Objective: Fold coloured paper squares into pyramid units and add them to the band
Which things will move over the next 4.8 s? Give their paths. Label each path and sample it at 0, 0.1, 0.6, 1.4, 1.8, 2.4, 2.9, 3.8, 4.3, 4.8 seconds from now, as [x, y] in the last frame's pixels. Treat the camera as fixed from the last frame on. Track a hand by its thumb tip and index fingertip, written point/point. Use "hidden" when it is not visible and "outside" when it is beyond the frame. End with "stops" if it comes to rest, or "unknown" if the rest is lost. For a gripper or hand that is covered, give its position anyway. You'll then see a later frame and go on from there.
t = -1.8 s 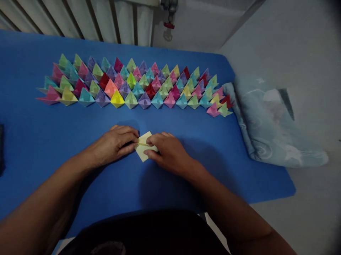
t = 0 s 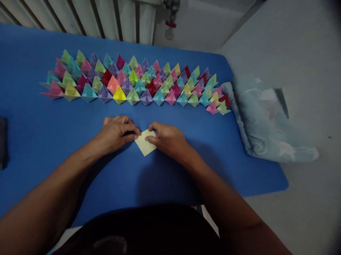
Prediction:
pale yellow folded paper: [145, 142] [146, 141] [147, 141] [151, 110] [160, 121] [155, 128] [148, 127] [149, 132] stops
left hand: [136, 133]/[139, 134] [136, 135]/[139, 134] [145, 132]/[153, 129] [149, 117]/[137, 114] [163, 130]/[152, 126] [152, 125]/[147, 128] [144, 124]/[145, 125] [140, 136]/[142, 135] [142, 130]/[137, 133] [142, 131]/[142, 131]
right hand: [148, 136]/[149, 131] [150, 135]/[149, 130] [157, 131]/[157, 125] [158, 120]/[157, 121] [159, 122]/[155, 121] [153, 128]/[150, 127] [153, 126]/[149, 125] [158, 138]/[156, 139] [158, 135]/[159, 139] [158, 135]/[160, 140]

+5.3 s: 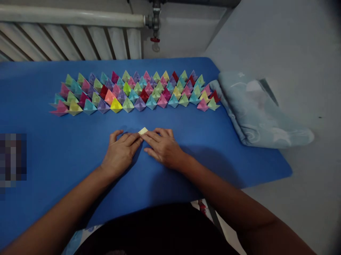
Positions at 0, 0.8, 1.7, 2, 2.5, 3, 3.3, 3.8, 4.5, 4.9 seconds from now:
pale yellow folded paper: [143, 133] [143, 134] [147, 134] [148, 135] [135, 128] [139, 130] [137, 129] [136, 133] [135, 141] [132, 136]
left hand: [136, 144]/[146, 139] [138, 137]/[145, 134] [145, 137]/[146, 136] [144, 135]/[146, 130] [130, 128]/[133, 131] [134, 129]/[134, 125] [133, 131]/[132, 126] [135, 131]/[130, 122] [135, 131]/[135, 135] [131, 127]/[130, 131]
right hand: [145, 148]/[141, 136] [149, 144]/[142, 137] [158, 128]/[157, 126] [158, 127]/[156, 125] [136, 136]/[139, 126] [146, 128]/[139, 122] [146, 129]/[136, 126] [139, 128]/[142, 127] [133, 135]/[140, 128] [130, 143]/[135, 144]

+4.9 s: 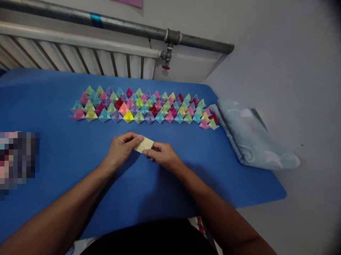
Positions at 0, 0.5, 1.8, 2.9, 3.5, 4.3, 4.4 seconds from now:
pale yellow folded paper: [144, 145] [143, 145] [143, 150] [143, 156] stops
left hand: [145, 137]/[142, 141] [146, 137]/[141, 141] [145, 139]/[141, 139] [141, 150]/[145, 150] [140, 161]/[143, 157] [142, 161]/[142, 155] [142, 160]/[142, 154]
right hand: [141, 151]/[145, 153] [142, 151]/[146, 155] [142, 152]/[146, 153] [145, 156]/[142, 155] [151, 161]/[146, 160] [149, 158]/[147, 160] [150, 157]/[147, 160]

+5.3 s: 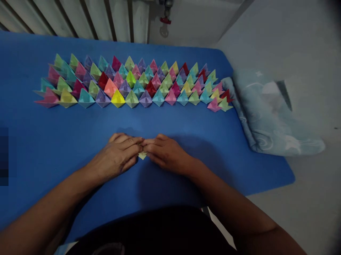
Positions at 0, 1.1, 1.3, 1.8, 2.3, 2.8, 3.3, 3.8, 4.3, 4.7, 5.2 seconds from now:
pale yellow folded paper: [142, 151] [144, 148] [144, 148] [142, 148] [142, 148] [142, 147] [143, 148] [142, 148] [140, 151] [151, 139] [151, 141]
left hand: [137, 152]/[143, 150] [139, 150]/[145, 146] [139, 149]/[145, 144] [139, 145]/[146, 135] [138, 143]/[144, 133] [139, 143]/[143, 132] [128, 154]/[141, 148] [132, 147]/[138, 142] [137, 148]/[140, 144] [151, 143]/[139, 139] [152, 148]/[142, 143]
right hand: [148, 154]/[143, 154] [150, 145]/[151, 149] [151, 144]/[152, 148] [150, 142]/[152, 147] [150, 142]/[151, 145] [150, 142]/[150, 143] [151, 142]/[154, 145] [153, 142]/[154, 144] [156, 142]/[156, 141] [152, 141]/[153, 134] [153, 144]/[150, 137]

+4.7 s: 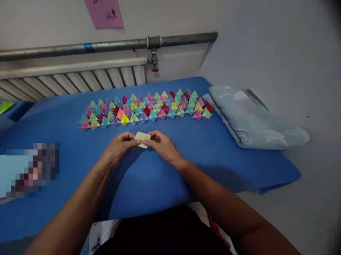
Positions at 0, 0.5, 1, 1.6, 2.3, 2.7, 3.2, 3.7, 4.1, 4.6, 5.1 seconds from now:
pale yellow folded paper: [143, 140] [143, 142] [142, 142] [143, 152] [145, 151] [145, 152] [145, 150] stops
left hand: [142, 141]/[136, 141] [143, 145]/[138, 143] [141, 143]/[143, 144] [138, 156]/[142, 154] [140, 154]/[147, 148] [140, 154]/[146, 149] [142, 154]/[145, 153] [142, 150]/[144, 152] [141, 150]/[141, 150] stops
right hand: [142, 139]/[145, 137] [145, 144]/[144, 140] [148, 143]/[143, 144] [150, 156]/[142, 154] [155, 152]/[148, 150] [152, 155]/[148, 153] [152, 152]/[150, 153] [151, 148]/[151, 151] stops

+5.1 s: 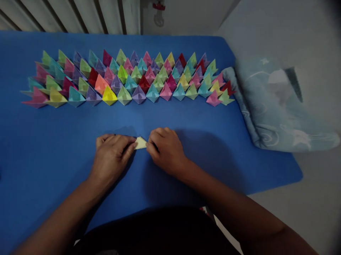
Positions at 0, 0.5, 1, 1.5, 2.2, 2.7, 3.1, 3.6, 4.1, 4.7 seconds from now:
pale yellow folded paper: [140, 144] [140, 144] [140, 143] [138, 144] [136, 145] [141, 146] [143, 144] [135, 135] [132, 136] [128, 131]
left hand: [135, 143]/[136, 143] [135, 142]/[135, 142] [132, 156]/[144, 148] [131, 156]/[143, 148] [118, 162]/[133, 151] [138, 151]/[143, 148] [140, 147]/[143, 145] [132, 139]/[136, 134] [131, 136]/[133, 131] [128, 134]/[126, 127]
right hand: [149, 141]/[150, 147] [147, 142]/[149, 145] [147, 142]/[148, 143] [144, 158]/[137, 145] [143, 161]/[138, 147] [147, 152]/[140, 148] [156, 120]/[152, 118] [156, 120]/[153, 119] [134, 136]/[134, 130] [140, 137]/[129, 138]

